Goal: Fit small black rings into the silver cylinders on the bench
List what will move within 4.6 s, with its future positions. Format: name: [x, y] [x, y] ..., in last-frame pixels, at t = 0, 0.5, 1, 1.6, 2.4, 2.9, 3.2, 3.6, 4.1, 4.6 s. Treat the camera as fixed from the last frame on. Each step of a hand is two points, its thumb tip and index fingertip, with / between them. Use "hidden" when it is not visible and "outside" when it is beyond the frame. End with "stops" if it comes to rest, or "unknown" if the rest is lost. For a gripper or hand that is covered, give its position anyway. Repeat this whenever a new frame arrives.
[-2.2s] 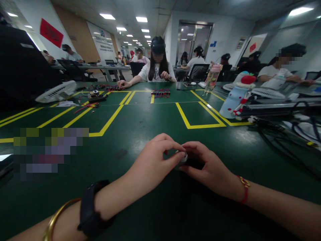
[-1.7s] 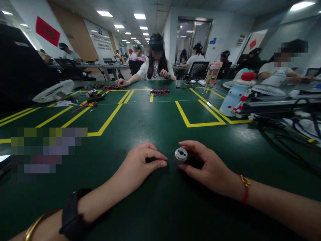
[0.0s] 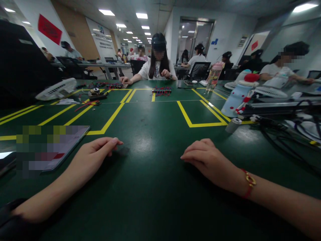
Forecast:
silver metal cylinder: [233, 125] [233, 125] [233, 125] [233, 125] [230, 127] [183, 156] [182, 156] [182, 156] [183, 156] [211, 134]
small black ring: hidden hidden hidden hidden hidden hidden [184, 150] [180, 154] [176, 158] [171, 162]
left hand: [118, 140]/[121, 144] [120, 141]/[122, 144] [121, 141]/[123, 145] [120, 141]/[121, 146] [120, 142]/[122, 146] [122, 141]/[123, 145] [152, 148]/[154, 148] [184, 147]/[185, 147] [172, 162]/[174, 162] [139, 138]/[142, 141]
right hand: [190, 156]/[184, 157] [240, 116]/[235, 114] [239, 117]/[235, 114] [238, 117]/[236, 115] [230, 123]/[237, 120] [191, 164]/[186, 151] [187, 167]/[183, 143] [186, 167]/[181, 148] [187, 167]/[182, 148] [208, 141]/[211, 128]

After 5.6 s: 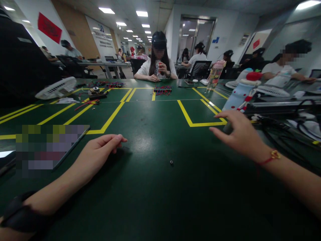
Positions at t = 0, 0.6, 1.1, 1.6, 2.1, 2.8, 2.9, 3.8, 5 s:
silver metal cylinder: [229, 127] [229, 127] [229, 127] [229, 127] [229, 127] [229, 127] [229, 127] [209, 127] [184, 155]
left hand: [122, 137]/[125, 141] [122, 138]/[125, 142] [122, 138]/[125, 142] [122, 138]/[125, 143] [123, 139]/[125, 143] [122, 139]/[125, 143] [122, 139]/[125, 143] [123, 139]/[126, 144] [171, 160]/[173, 160]
right hand: [213, 132]/[215, 120] [194, 155]/[188, 153] [238, 116]/[236, 117] [236, 116]/[234, 116] [239, 116]/[236, 117] [235, 119]/[237, 119] [235, 119]/[235, 118] [211, 133]/[213, 120] [187, 164]/[182, 147]

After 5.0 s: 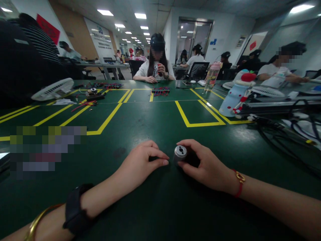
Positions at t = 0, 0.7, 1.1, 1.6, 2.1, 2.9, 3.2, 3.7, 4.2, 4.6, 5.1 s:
silver metal cylinder: [180, 155] [222, 126] [226, 126] stops
left hand: [167, 160]/[169, 160] [117, 135]/[121, 138] [119, 138]/[122, 141] [120, 140]/[123, 143] stops
right hand: [182, 164]/[177, 147] [217, 127]/[223, 121] [192, 149]/[187, 133] [216, 124]/[210, 121] [233, 117]/[230, 118] [232, 117]/[230, 116] [232, 119]/[230, 116] [233, 118]/[230, 115] [231, 119]/[235, 119] [231, 119]/[234, 119] [227, 121]/[235, 118]

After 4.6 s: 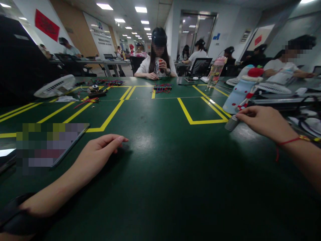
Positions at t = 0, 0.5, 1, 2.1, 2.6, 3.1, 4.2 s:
silver metal cylinder: [232, 124] [232, 124] [200, 135] [182, 152] [182, 152] [231, 121] [234, 124]
left hand: [124, 137]/[126, 141] [125, 138]/[127, 141] [125, 137]/[127, 141] [172, 149]/[173, 150] [172, 159]/[173, 156] [117, 133]/[119, 134] [120, 138]/[120, 138]
right hand: [237, 116]/[240, 116] [232, 118]/[240, 115] [204, 139]/[203, 125] [183, 163]/[179, 145] [184, 163]/[180, 144] [225, 123]/[231, 116] [241, 111]/[241, 111]

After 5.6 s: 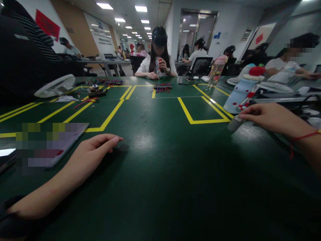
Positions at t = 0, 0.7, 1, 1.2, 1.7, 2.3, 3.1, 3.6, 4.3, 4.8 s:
silver metal cylinder: [235, 124] [184, 151] [180, 154] [182, 152] [182, 153] [187, 149] [237, 123] stops
small black ring: hidden hidden hidden [183, 147] [178, 152] [171, 159] [171, 159] hidden hidden hidden
left hand: [120, 139]/[121, 140] [120, 139]/[120, 140] [131, 142]/[132, 142] [164, 150]/[169, 146] [172, 151]/[173, 152] [160, 145]/[162, 144] [123, 134]/[125, 137] [123, 136]/[126, 139] stops
right hand: [239, 117]/[242, 117] [192, 154]/[186, 140] [185, 162]/[179, 144] [183, 165]/[180, 140] [184, 163]/[179, 146] [191, 154]/[189, 139] [191, 153]/[180, 143] [224, 118]/[218, 116] [244, 111]/[243, 112] [242, 114]/[241, 113]

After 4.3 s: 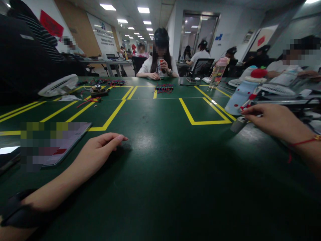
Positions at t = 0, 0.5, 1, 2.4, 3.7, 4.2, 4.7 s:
silver metal cylinder: [238, 125] [238, 125] [238, 125] [181, 154] [187, 152] [236, 119] [233, 122]
small black ring: hidden hidden hidden [182, 149] hidden [172, 161] [172, 161]
left hand: [125, 137]/[128, 140] [126, 137]/[128, 140] [125, 137]/[126, 140] [141, 141]/[142, 140] [174, 161]/[177, 158] [145, 143]/[146, 143] [142, 145]/[144, 143]
right hand: [245, 113]/[244, 114] [243, 116]/[243, 114] [243, 117]/[243, 113] [185, 164]/[179, 141] [187, 163]/[183, 147] [230, 119]/[238, 116] [188, 161]/[176, 148]

